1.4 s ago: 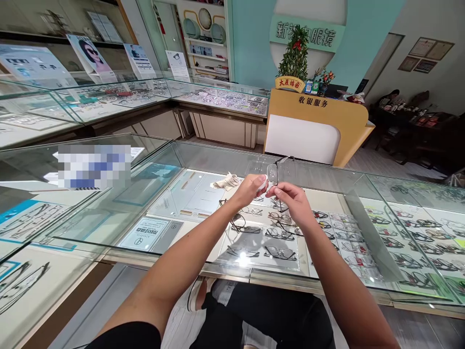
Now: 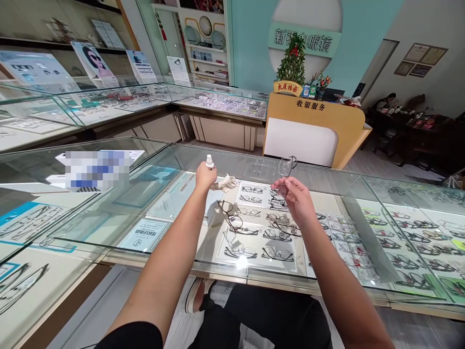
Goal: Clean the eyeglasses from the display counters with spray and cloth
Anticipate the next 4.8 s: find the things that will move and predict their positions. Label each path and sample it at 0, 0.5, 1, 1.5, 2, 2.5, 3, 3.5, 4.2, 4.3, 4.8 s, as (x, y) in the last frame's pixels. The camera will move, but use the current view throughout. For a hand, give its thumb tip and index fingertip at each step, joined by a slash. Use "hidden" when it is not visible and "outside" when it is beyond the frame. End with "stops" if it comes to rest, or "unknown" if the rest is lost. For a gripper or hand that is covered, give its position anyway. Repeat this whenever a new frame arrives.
thin-rimmed eyeglasses with dark temples: (285, 176) (284, 176) (286, 176) (287, 175) (285, 175) (284, 176) (291, 175) (298, 173) (290, 175) stops
cream cleaning cloth: (227, 183) (227, 183) (227, 183) (227, 183) (231, 182) (224, 170) (248, 179) (286, 192) (281, 199) (281, 199) (288, 196)
round dark-framed eyeglasses: (230, 216) (230, 216) (236, 218) (253, 203) (254, 194) stops
left hand: (216, 172)/(215, 167) (214, 167)/(207, 154) (227, 212)/(230, 214) (244, 197)/(245, 201) (227, 187)/(229, 179) (222, 168)/(222, 166) unknown
right hand: (285, 180)/(281, 184) (286, 180)/(282, 184) (287, 179)/(283, 183) (288, 178)/(285, 183) (286, 179)/(282, 184) (285, 180)/(281, 184) (291, 176)/(287, 182) (297, 174)/(293, 179) (288, 177)/(284, 183) stops

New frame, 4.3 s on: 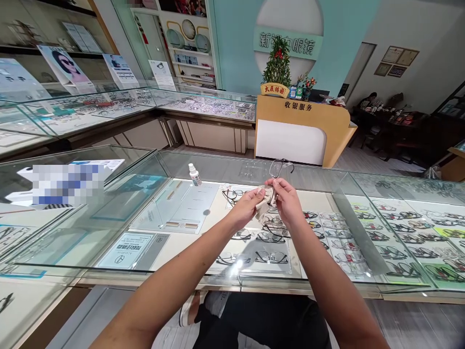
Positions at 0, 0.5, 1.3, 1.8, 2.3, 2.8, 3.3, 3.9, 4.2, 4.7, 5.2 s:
cream cleaning cloth: (263, 204) (268, 200) (252, 200) (256, 204) (256, 204) (255, 204) (257, 202) (254, 203) (250, 206) (247, 189) (257, 182)
left hand: (266, 190)/(270, 195) (272, 199)/(275, 196) (263, 188)/(265, 194) (267, 193)/(264, 201) (264, 188)/(265, 194) (267, 191)/(266, 193) (271, 200)/(267, 195) (269, 201)/(267, 197) (260, 184)/(258, 200) (255, 183)/(256, 182) (259, 199)/(268, 188)
right hand: (273, 180)/(271, 186) (276, 179)/(274, 184) (268, 184)/(264, 189) (266, 185)/(260, 187) (267, 184)/(261, 185) (265, 185)/(264, 191) (267, 184)/(265, 187) (267, 184)/(266, 188) (265, 185)/(265, 189) (280, 178)/(280, 181) (286, 176)/(283, 177)

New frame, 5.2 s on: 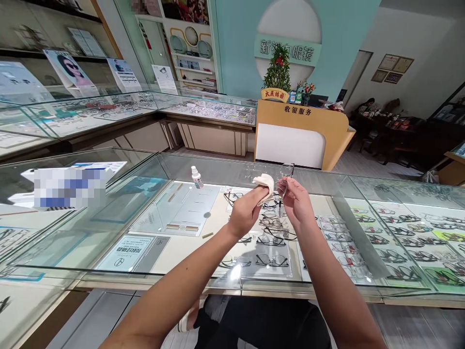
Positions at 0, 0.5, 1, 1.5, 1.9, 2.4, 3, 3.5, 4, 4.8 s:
thin-rimmed eyeglasses with dark temples: (285, 183) (277, 188) (278, 185) (277, 185) (275, 183) (273, 183) (271, 183) (271, 183) (271, 183) (277, 183)
cream cleaning cloth: (264, 184) (267, 187) (270, 190) (269, 188) (266, 189) (262, 190) (265, 204) (270, 208) (267, 203) (248, 172)
left hand: (262, 202)/(270, 191) (267, 204)/(279, 201) (262, 205)/(275, 202) (266, 196)/(259, 191) (270, 199)/(261, 200) (270, 203)/(266, 204) (274, 204)/(271, 204) (272, 196)/(272, 199) (270, 194)/(271, 195) (249, 181)/(250, 177)
right hand: (288, 179)/(285, 180) (275, 186)/(273, 187) (277, 184)/(276, 186) (278, 183)/(275, 187) (275, 185)/(273, 190) (273, 187)/(271, 190) (269, 188)/(268, 192) (269, 188)/(269, 192) (268, 189)/(268, 192) (279, 184)/(275, 188)

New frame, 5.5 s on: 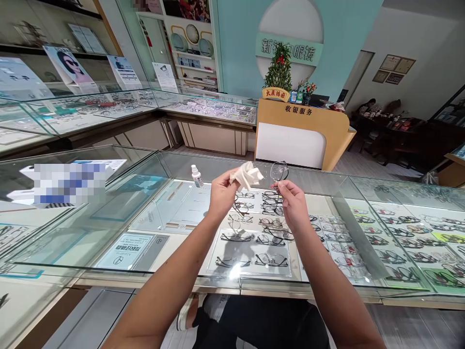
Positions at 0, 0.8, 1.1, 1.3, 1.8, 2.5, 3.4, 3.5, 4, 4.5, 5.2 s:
thin-rimmed eyeglasses with dark temples: (278, 182) (268, 187) (267, 187) (267, 187) (263, 189) (262, 189) stops
cream cleaning cloth: (247, 175) (247, 177) (253, 180) (255, 181) (257, 186) (256, 185) (254, 186) (252, 188) (250, 187) (248, 195) (250, 195)
left hand: (245, 176)/(245, 175) (246, 176)/(238, 181) (250, 175)/(249, 172) (250, 175)/(252, 175) (256, 181)/(257, 178) (257, 181)/(263, 189) (260, 188)/(261, 187) (260, 187)/(260, 187) (256, 184)/(260, 187) (250, 178)/(255, 190) (252, 179)/(255, 190)
right hand: (279, 183)/(276, 187) (270, 189)/(268, 195) (267, 190)/(266, 197) (266, 191)/(266, 197) (261, 194)/(262, 201) (259, 196)/(261, 204) stops

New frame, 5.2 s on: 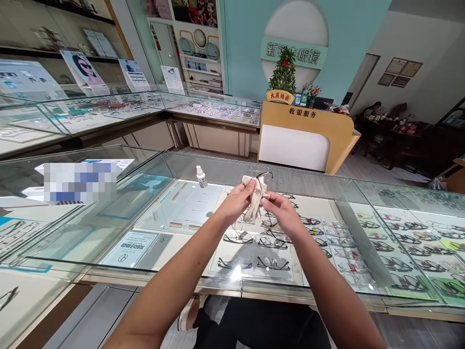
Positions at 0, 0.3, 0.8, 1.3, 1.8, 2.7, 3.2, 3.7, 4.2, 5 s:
cream cleaning cloth: (254, 197) (255, 191) (236, 205) (237, 211) (250, 205) (258, 205) (263, 203) (261, 203) (262, 204) (264, 198)
left hand: (257, 181)/(259, 192) (256, 180)/(257, 184) (253, 196)/(252, 203) (253, 208)/(245, 211) (265, 199)/(264, 201) (272, 196)/(271, 202) (271, 202)/(272, 198) (271, 200)/(272, 198) stops
right hand: (261, 200)/(263, 206) (267, 195)/(268, 202) (268, 200)/(264, 202) (266, 205)/(258, 207) (268, 192)/(267, 195) stops

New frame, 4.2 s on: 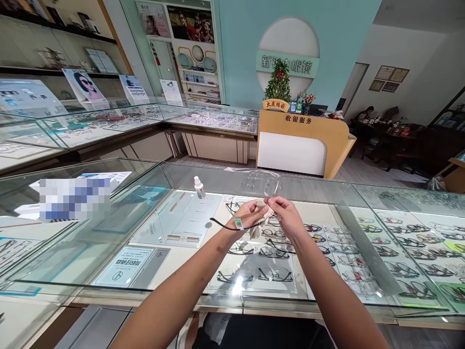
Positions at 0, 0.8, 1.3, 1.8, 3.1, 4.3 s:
thin-rimmed eyeglasses with dark temples: (264, 200) (265, 200) (275, 194) (276, 190) (278, 195) (264, 187)
cream cleaning cloth: (261, 215) (262, 209) (237, 190) (196, 212) stops
left hand: (272, 210)/(271, 206) (271, 207)/(270, 208) (244, 187)/(244, 190) (226, 190)/(223, 179) (253, 197)/(261, 193) (242, 187)/(243, 183)
right hand: (268, 201)/(267, 204) (270, 200)/(268, 203) (284, 192)/(283, 192) (287, 190)/(286, 189) (294, 194)/(300, 194) (289, 192)/(284, 184)

